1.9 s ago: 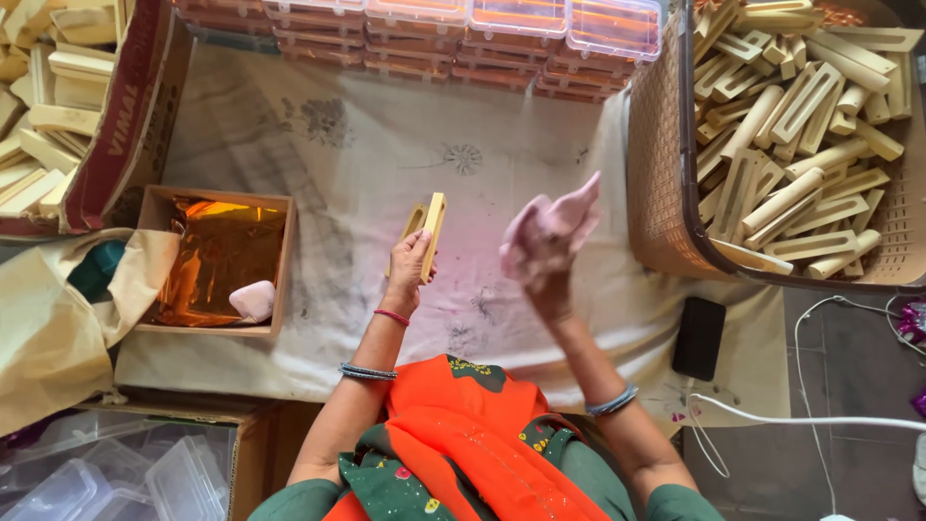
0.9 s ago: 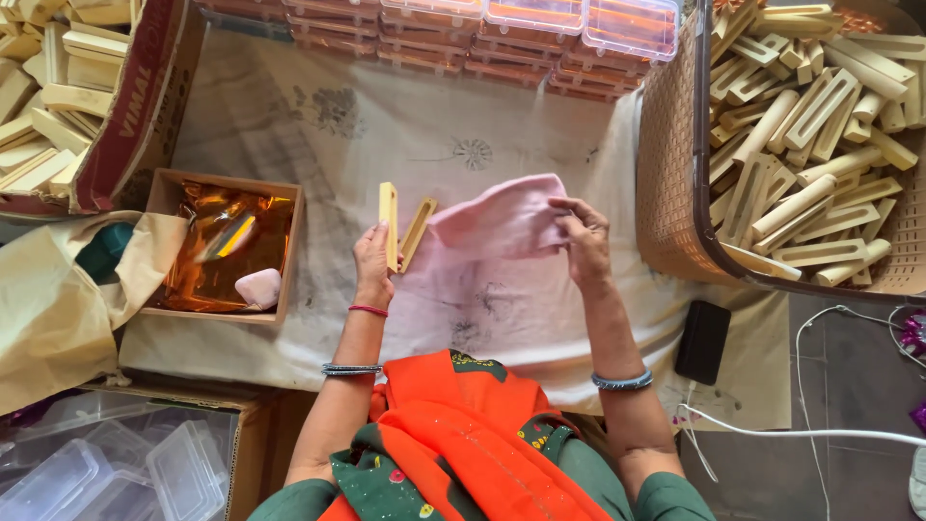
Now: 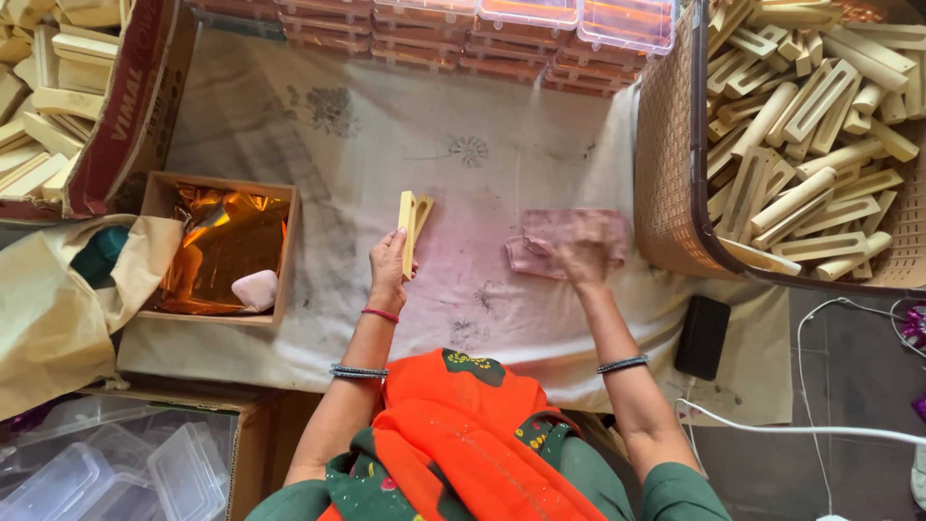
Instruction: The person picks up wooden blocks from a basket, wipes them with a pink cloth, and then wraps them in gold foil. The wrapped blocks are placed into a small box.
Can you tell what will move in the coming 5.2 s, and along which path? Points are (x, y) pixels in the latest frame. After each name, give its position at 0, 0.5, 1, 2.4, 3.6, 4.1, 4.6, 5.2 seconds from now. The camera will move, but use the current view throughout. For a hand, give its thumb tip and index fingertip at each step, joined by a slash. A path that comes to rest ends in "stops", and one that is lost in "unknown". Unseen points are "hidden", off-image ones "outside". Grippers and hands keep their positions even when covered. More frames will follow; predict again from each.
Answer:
pink cloth: (557, 239) (572, 239) (569, 242) (548, 243) (482, 235) (490, 225) (473, 255) (464, 249)
slotted wooden block: (407, 232) (408, 233) (410, 234) (423, 232) (468, 242) (472, 239) (469, 237) (482, 218)
left hand: (400, 228)/(409, 232) (403, 230)/(412, 233) (405, 230)/(413, 232) (416, 230)/(424, 235) (456, 236)/(469, 244) (462, 236)/(476, 248) (462, 236)/(478, 246) (438, 211)/(476, 215)
right hand: (562, 242)/(570, 218) (540, 237)/(540, 230) (537, 257)/(542, 255) (567, 246)/(573, 241) (480, 245)/(487, 230) (491, 233)/(491, 234) (484, 262)/(479, 256) (468, 259)/(466, 248)

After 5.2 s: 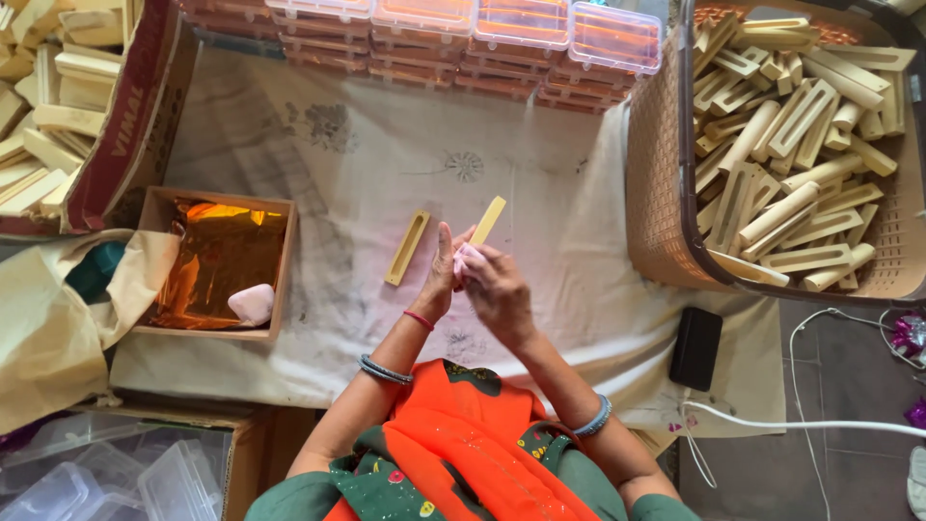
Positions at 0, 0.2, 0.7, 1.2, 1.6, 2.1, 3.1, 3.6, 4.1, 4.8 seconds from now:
pink cloth: (467, 260) (499, 218) (497, 228) (472, 261) (508, 215) (485, 239) (493, 212) (470, 270) (483, 288) (510, 215)
slotted wooden block: (483, 232) (480, 251) (478, 240) (469, 231) (479, 256) (478, 255) (469, 260) (443, 240) (451, 225) (476, 251)
left hand: (440, 225)/(477, 229) (463, 240)/(477, 266) (475, 233)/(486, 246) (456, 231)/(469, 241) (475, 243)/(490, 256) (469, 238)/(483, 250) (461, 235)/(480, 251) (448, 229)/(434, 220) (437, 220)/(459, 223) (470, 240)/(486, 232)
right hand: (471, 270)/(469, 260) (495, 231)/(499, 217) (491, 242)/(488, 228) (472, 274)/(469, 258) (512, 194)/(498, 206) (477, 247)/(477, 235) (485, 219)/(483, 205) (460, 290)/(460, 265) (483, 267)/(484, 265) (512, 234)/(505, 221)

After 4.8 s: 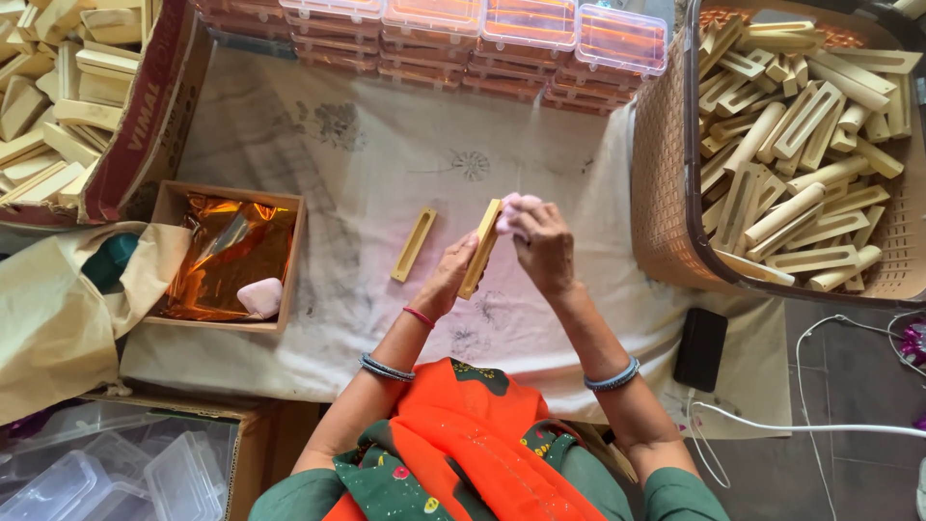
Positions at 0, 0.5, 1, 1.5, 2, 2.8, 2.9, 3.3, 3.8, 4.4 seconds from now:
pink cloth: (515, 211) (519, 217) (512, 234) (494, 249) (473, 263) (499, 232) (487, 253) (492, 279) (515, 258) (549, 283)
slotted wooden block: (480, 247) (485, 253) (487, 256) (484, 238) (487, 223) (484, 236) (476, 230) (459, 237) (477, 243) (445, 247)
left hand: (475, 236)/(490, 230) (483, 242)/(500, 236) (484, 242)/(500, 234) (479, 227)/(493, 220) (449, 210)/(488, 207) (478, 228)/(490, 238) (469, 226)/(480, 239) (450, 227)/(462, 229) (471, 233)/(485, 239) (439, 241)/(436, 231)
right hand: (517, 230)/(510, 217) (519, 232)/(510, 221) (516, 249)/(505, 239) (501, 258)/(489, 247) (473, 276)/(468, 260) (500, 228)/(500, 213) (485, 252)/(491, 234) (489, 281)/(491, 265) (517, 249)/(523, 233) (549, 271)/(557, 267)

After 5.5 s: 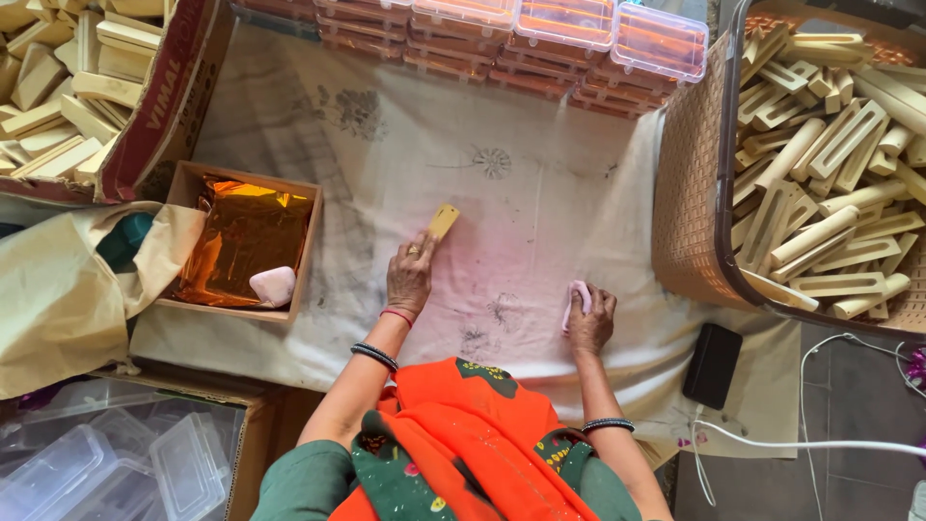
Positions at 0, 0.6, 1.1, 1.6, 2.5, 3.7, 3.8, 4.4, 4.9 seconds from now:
pink cloth: (576, 301) (575, 301) (585, 294) (583, 294) (600, 254) stops
slotted wooden block: (437, 229) (434, 232) (530, 221) (523, 229) stops
gold and silver foil sheet: (246, 242) (246, 242) (246, 242) (246, 242) (246, 242) (246, 242) (246, 242) (227, 258) (237, 255)
left hand: (422, 262)/(433, 235) (429, 258)/(420, 241) (507, 240)/(509, 221) (485, 239)/(470, 218) (206, 370)/(199, 360) (288, 218)/(255, 216) (277, 217)/(261, 217) (296, 219)/(262, 213) (274, 229)/(273, 229)
right hand: (574, 290)/(586, 284) (574, 290)/(587, 284) (578, 293)/(590, 285) (573, 293)/(584, 284) (574, 272)/(585, 251) stops

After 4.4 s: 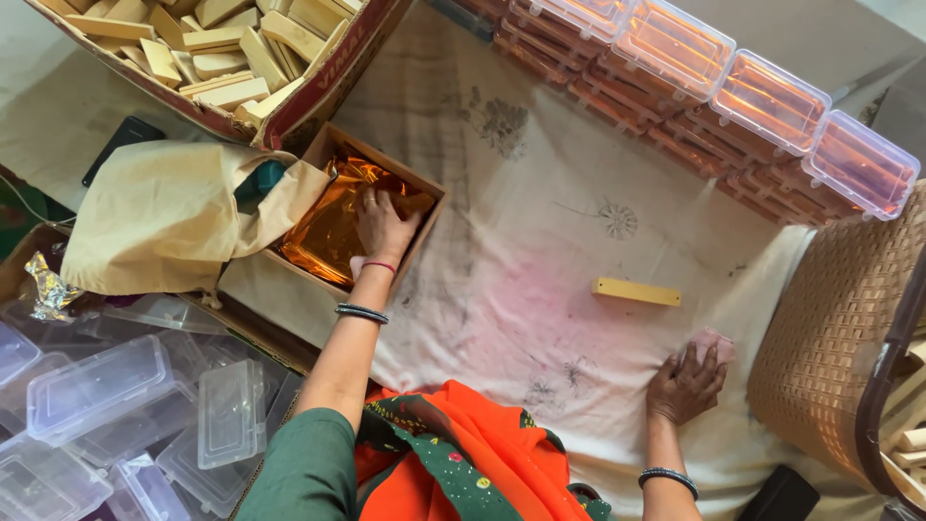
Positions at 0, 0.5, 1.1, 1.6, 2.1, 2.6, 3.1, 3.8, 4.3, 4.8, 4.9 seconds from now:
pink cloth: (712, 347) (712, 347) (712, 349) (715, 352) (712, 346) (700, 366) stops
gold and silver foil sheet: (342, 223) (346, 219) (354, 216) (343, 178) (481, 283) (585, 329) (574, 334) (550, 321) (561, 299) (567, 308) (562, 308)
pale pink square stone: (356, 265) (356, 265) (356, 265) (356, 265) (356, 265) (356, 265) (356, 265) (356, 265) (356, 265) (356, 265) (376, 250)
left hand: (414, 205)/(384, 188) (386, 205)/(384, 204) (370, 199)/(371, 197) (320, 156)/(323, 150) (458, 225)/(487, 225) (562, 298)/(582, 291) (538, 282)/(556, 285) (520, 303)/(519, 294) (532, 265)/(525, 266) (413, 268)/(413, 260) (382, 261)/(379, 246)
right hand: (674, 356)/(690, 345) (674, 356)/(691, 344) (674, 358)/(692, 345) (676, 359)/(691, 349) (673, 355)/(691, 339) (626, 334)/(589, 309) (581, 370)/(571, 357) (558, 339)/(557, 342) (562, 343)/(559, 344) stops

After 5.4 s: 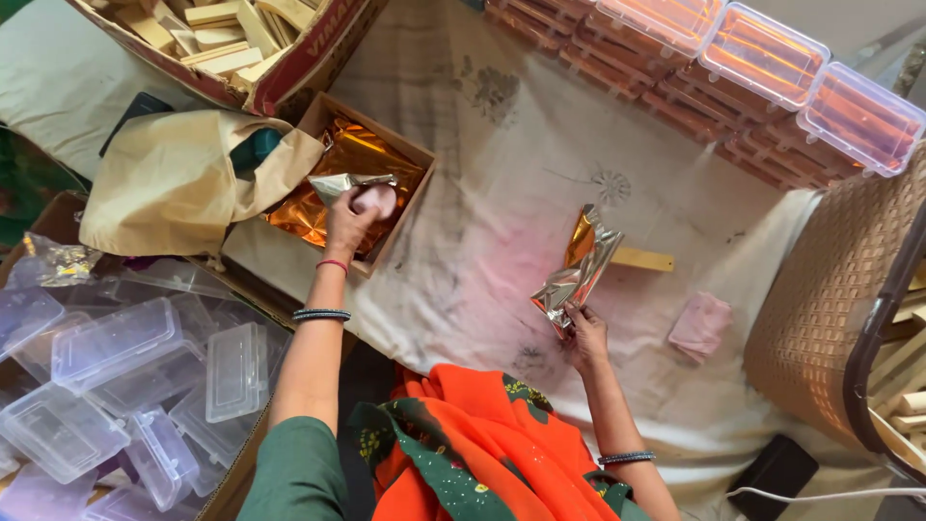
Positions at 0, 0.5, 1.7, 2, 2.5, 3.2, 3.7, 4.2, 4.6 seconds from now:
gold and silver foil sheet: (579, 271) (564, 272) (559, 248) (551, 242) (539, 261) (526, 257) (503, 243) (506, 252) (519, 252)
pale pink square stone: (375, 201) (367, 182) (398, 197) stops
left hand: (381, 208)/(365, 187) (351, 188)/(344, 186) (525, 284)/(524, 286) (523, 282)/(526, 281) (526, 288)/(521, 291) (547, 251)/(555, 243) (535, 267)/(539, 232) (533, 264)/(524, 230) (530, 263)/(519, 229)
right hand: (569, 304)/(568, 303) (568, 304)/(565, 304) (567, 315)/(563, 312) (575, 304)/(572, 297) (559, 300)/(557, 293) (582, 276)/(579, 273) (543, 290)/(552, 281) (548, 276)/(559, 268) (552, 280)/(558, 278)

